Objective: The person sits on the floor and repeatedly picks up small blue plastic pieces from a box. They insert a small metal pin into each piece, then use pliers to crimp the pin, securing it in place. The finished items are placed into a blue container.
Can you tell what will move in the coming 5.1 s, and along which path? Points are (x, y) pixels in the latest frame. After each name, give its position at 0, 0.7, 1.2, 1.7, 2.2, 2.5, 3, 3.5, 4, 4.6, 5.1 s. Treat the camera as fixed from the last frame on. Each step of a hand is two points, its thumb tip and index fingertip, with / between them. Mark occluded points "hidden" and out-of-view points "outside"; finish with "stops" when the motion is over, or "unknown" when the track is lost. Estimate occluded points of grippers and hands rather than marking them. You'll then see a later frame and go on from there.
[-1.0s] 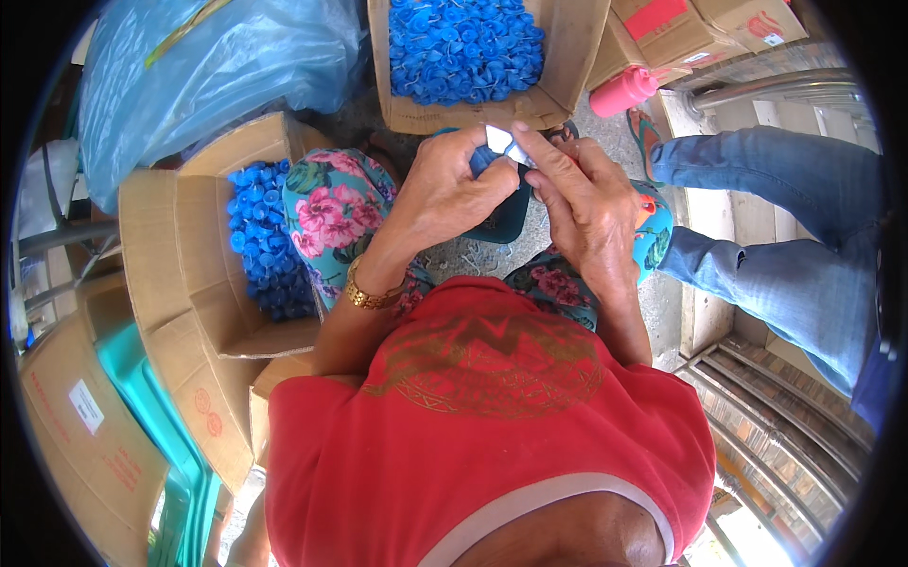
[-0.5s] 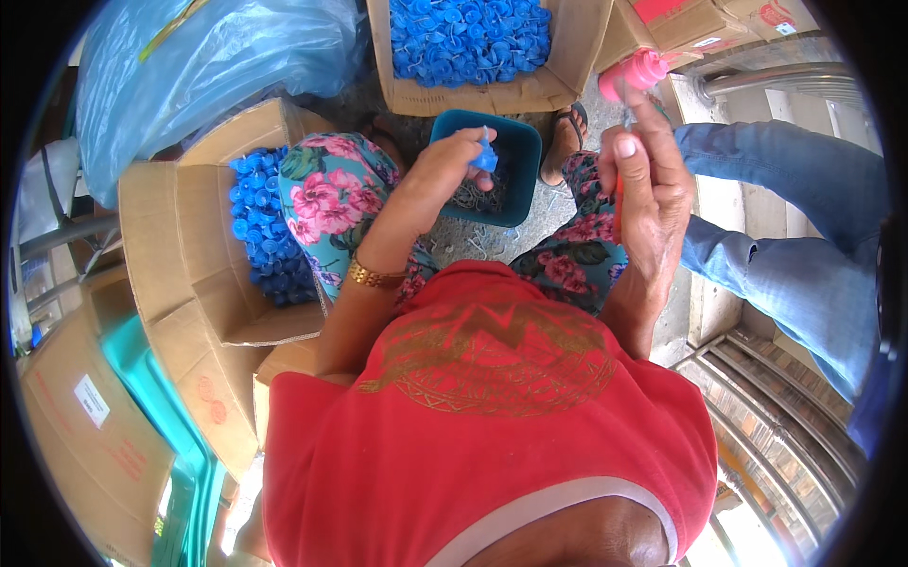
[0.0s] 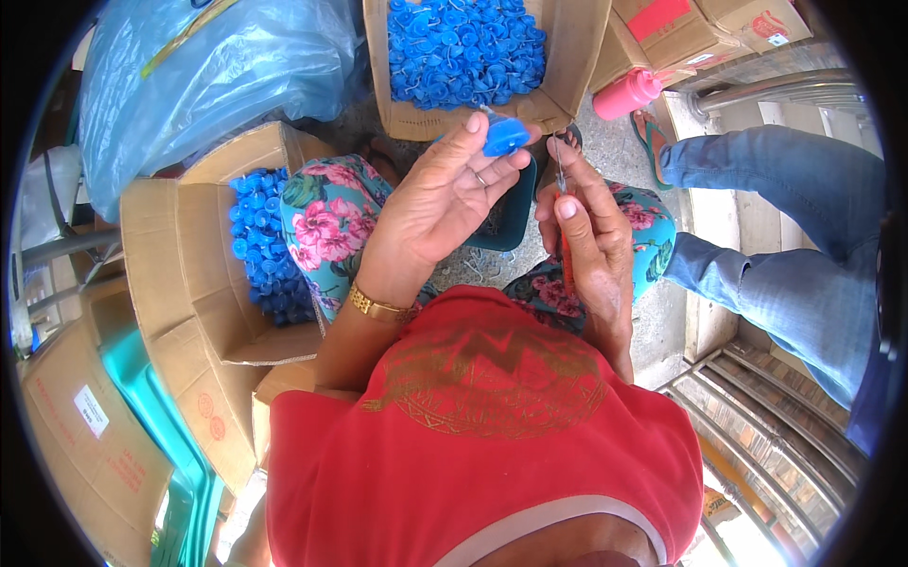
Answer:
blue plastic cap: (505, 136) (517, 143) (509, 139) (510, 149) (513, 152) (516, 157) (506, 139) (506, 140) (502, 152) (506, 160) (505, 151)
orange-handled utility knife: (565, 220) (547, 200) (555, 206) (559, 203) (555, 194) (560, 192) (566, 211) (554, 204) (556, 206) (559, 209) (564, 211)
left hand: (472, 117)/(503, 120) (521, 158)/(526, 106) (515, 166)/(515, 106) (521, 181)/(522, 119) (521, 180)/(521, 120) (523, 184)/(525, 121) (483, 144)/(513, 103) (494, 151)/(506, 105) (508, 178)/(510, 116) (485, 153)/(522, 131) (495, 149)/(518, 119)
right hand: (561, 196)/(556, 150) (530, 206)/(546, 141) (534, 210)/(545, 145) (543, 203)/(547, 141) (546, 199)/(549, 145) (551, 195)/(546, 150) (574, 199)/(558, 141) (534, 204)/(548, 142) (537, 208)/(543, 148) (571, 191)/(552, 140) (576, 194)/(556, 147)

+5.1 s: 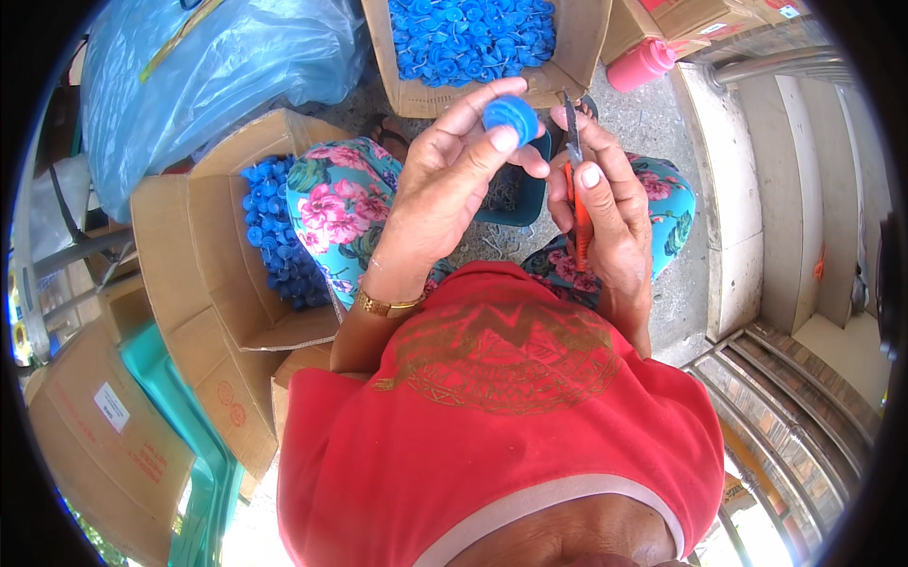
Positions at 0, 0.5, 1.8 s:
orange-handled utility knife: (576, 181) (558, 177) (547, 174)
left hand: (497, 119)/(522, 87) (523, 151)/(526, 95) (397, 42)/(394, 29)
right hand: (587, 163)/(564, 116) (553, 184)/(544, 130) (555, 146)/(528, 123)

